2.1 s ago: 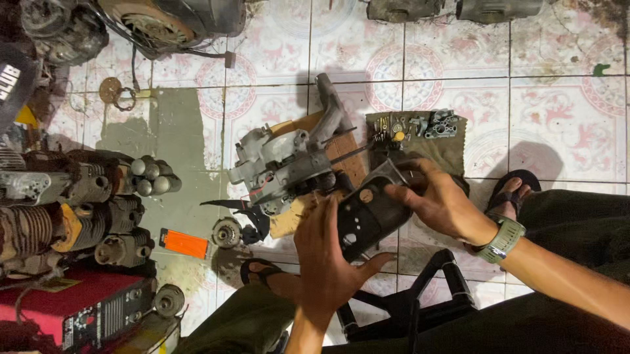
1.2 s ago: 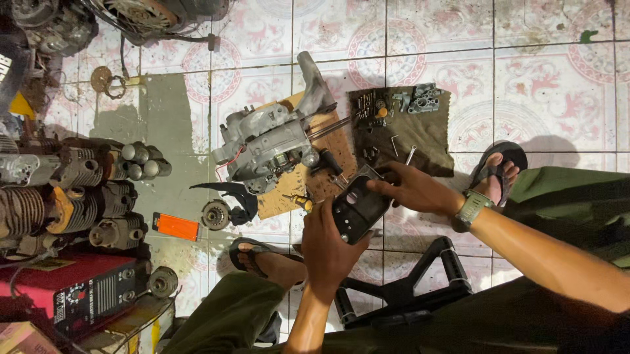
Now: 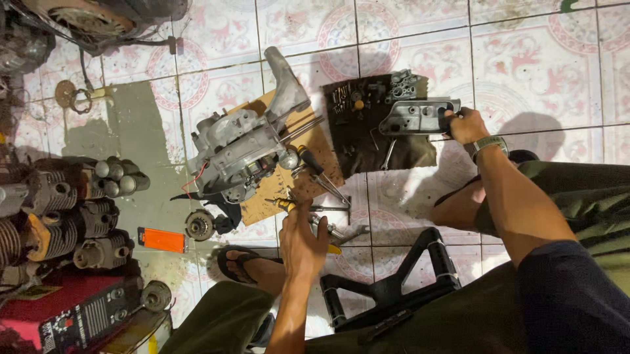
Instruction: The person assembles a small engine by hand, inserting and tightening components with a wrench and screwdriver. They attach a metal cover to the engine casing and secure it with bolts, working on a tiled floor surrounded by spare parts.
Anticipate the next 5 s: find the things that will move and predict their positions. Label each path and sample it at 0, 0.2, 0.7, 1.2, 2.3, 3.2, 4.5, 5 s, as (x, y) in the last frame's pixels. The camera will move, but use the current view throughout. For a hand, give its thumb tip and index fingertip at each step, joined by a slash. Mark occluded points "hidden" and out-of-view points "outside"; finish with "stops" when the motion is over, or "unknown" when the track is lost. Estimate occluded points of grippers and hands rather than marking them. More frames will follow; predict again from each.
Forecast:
black-handled screwdriver: (311, 162) (311, 162) (311, 162) (311, 162) (310, 175) hidden (309, 189) (306, 195)
left hand: (325, 227)/(312, 207) (326, 227)/(317, 210) (315, 225)/(310, 216) (283, 222)/(284, 222) (306, 232)/(286, 216) (299, 239)/(284, 223) (280, 215)/(271, 218) (287, 216)/(284, 210)
right hand: (444, 115)/(452, 117) (442, 113)/(449, 117) (441, 113)/(449, 109) (400, 126)/(409, 109) (350, 171)/(358, 174) (314, 212)/(324, 216) (351, 192)/(349, 184) (333, 195)/(331, 192)

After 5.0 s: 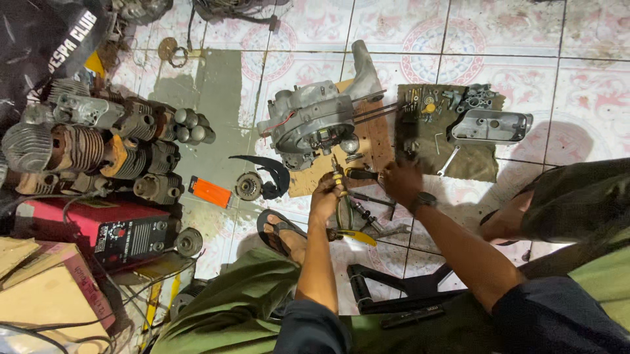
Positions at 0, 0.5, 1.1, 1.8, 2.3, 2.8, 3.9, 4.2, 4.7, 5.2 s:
yellow and black screwdriver: (337, 175) (339, 165) (341, 158) (339, 150) (334, 146) (336, 146) (337, 149) (338, 148) (336, 141) (311, 167)
left hand: (341, 188)/(337, 183) (343, 181)/(337, 168) (299, 95)/(295, 99) (302, 89)/(300, 110) (299, 90)/(297, 110) (298, 90)/(300, 109) (296, 90)/(299, 108) (298, 91)/(300, 108) (299, 89)/(300, 106) (307, 96)/(303, 105)
right hand: (388, 180)/(386, 177) (334, 166)/(339, 173) (343, 150)/(339, 158) (339, 146)/(336, 155) (336, 139)/(333, 151) (337, 144)/(335, 153) (339, 147)/(338, 154) (332, 149)/(341, 157) (330, 152)/(337, 154) (313, 167)/(310, 173)

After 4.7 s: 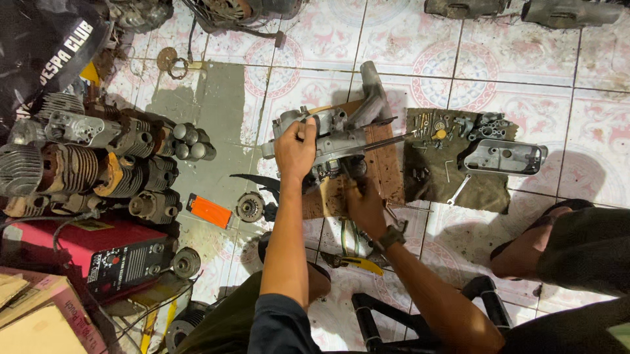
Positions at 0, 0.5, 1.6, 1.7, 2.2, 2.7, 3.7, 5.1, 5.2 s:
yellow and black screwdriver: (348, 177) (318, 199) (315, 203) (317, 203) (316, 202) (316, 193) (318, 190) (320, 196) (320, 196)
left hand: (311, 126)/(311, 142) (318, 133)/(314, 140) (283, 148)/(295, 163) (283, 148)/(296, 162) (280, 149)/(294, 170) (281, 150)/(293, 166) (318, 179)/(315, 181) (320, 181)/(319, 183) (323, 183)/(320, 186)
right hand: (341, 190)/(348, 189) (321, 199)/(317, 204) (318, 195)/(313, 204) (320, 196)/(314, 203) (315, 193)/(312, 198) (309, 191)/(312, 202) (315, 194)/(315, 198) (324, 199)/(322, 201) (324, 191)/(320, 197)

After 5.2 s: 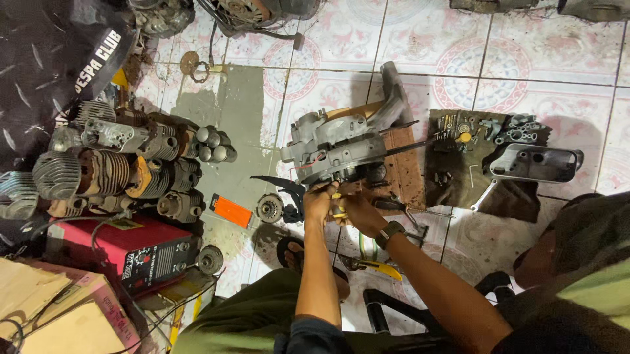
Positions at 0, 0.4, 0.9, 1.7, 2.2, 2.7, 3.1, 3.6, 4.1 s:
left hand: (339, 190)/(337, 192) (342, 188)/(339, 191) (340, 191)/(340, 194) (341, 189)/(343, 194) (341, 188)/(342, 193) (339, 179)/(339, 182) stops
right hand: (341, 197)/(336, 202) (337, 203)/(339, 204) (332, 208)/(332, 207) (339, 206)/(339, 204) (342, 205)/(338, 204) (338, 208)/(337, 207) stops

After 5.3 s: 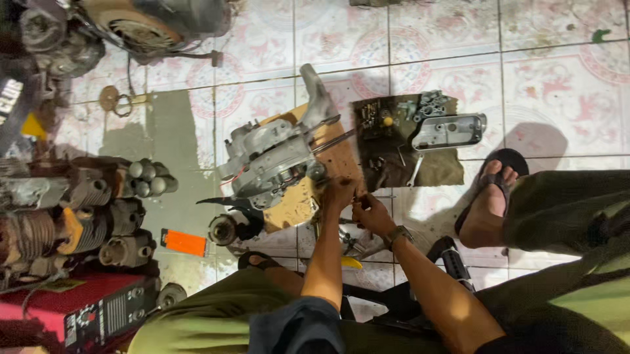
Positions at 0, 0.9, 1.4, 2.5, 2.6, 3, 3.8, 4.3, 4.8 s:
yellow and black screwdriver: (362, 203) (396, 190) (325, 193) (302, 188) (302, 188) (302, 188) (302, 189) (304, 187) (301, 191)
left hand: (358, 188)/(358, 190) (362, 183)/(364, 186) (318, 186)/(321, 187) (296, 185)/(300, 189) stops
right hand: (349, 207)/(355, 208) (395, 190)/(398, 193) (320, 200)/(320, 193) (300, 188)/(302, 189) (298, 193)/(306, 187) (296, 195)/(303, 194) (304, 191)/(307, 191) (299, 193)/(304, 195) (300, 189)/(299, 194)

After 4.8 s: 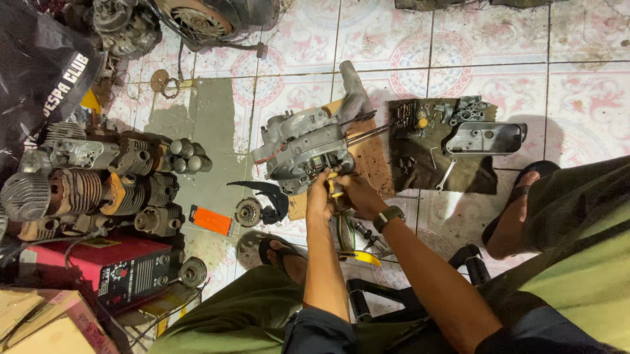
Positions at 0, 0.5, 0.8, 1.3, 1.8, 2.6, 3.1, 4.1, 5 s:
left hand: (330, 171)/(336, 179) (330, 172)/(337, 175) (331, 172)/(337, 177) (329, 170)/(338, 176) (332, 170)/(340, 173) (332, 172)/(340, 177) (325, 172)/(320, 173) (327, 167)/(322, 164) (326, 168)/(322, 164)

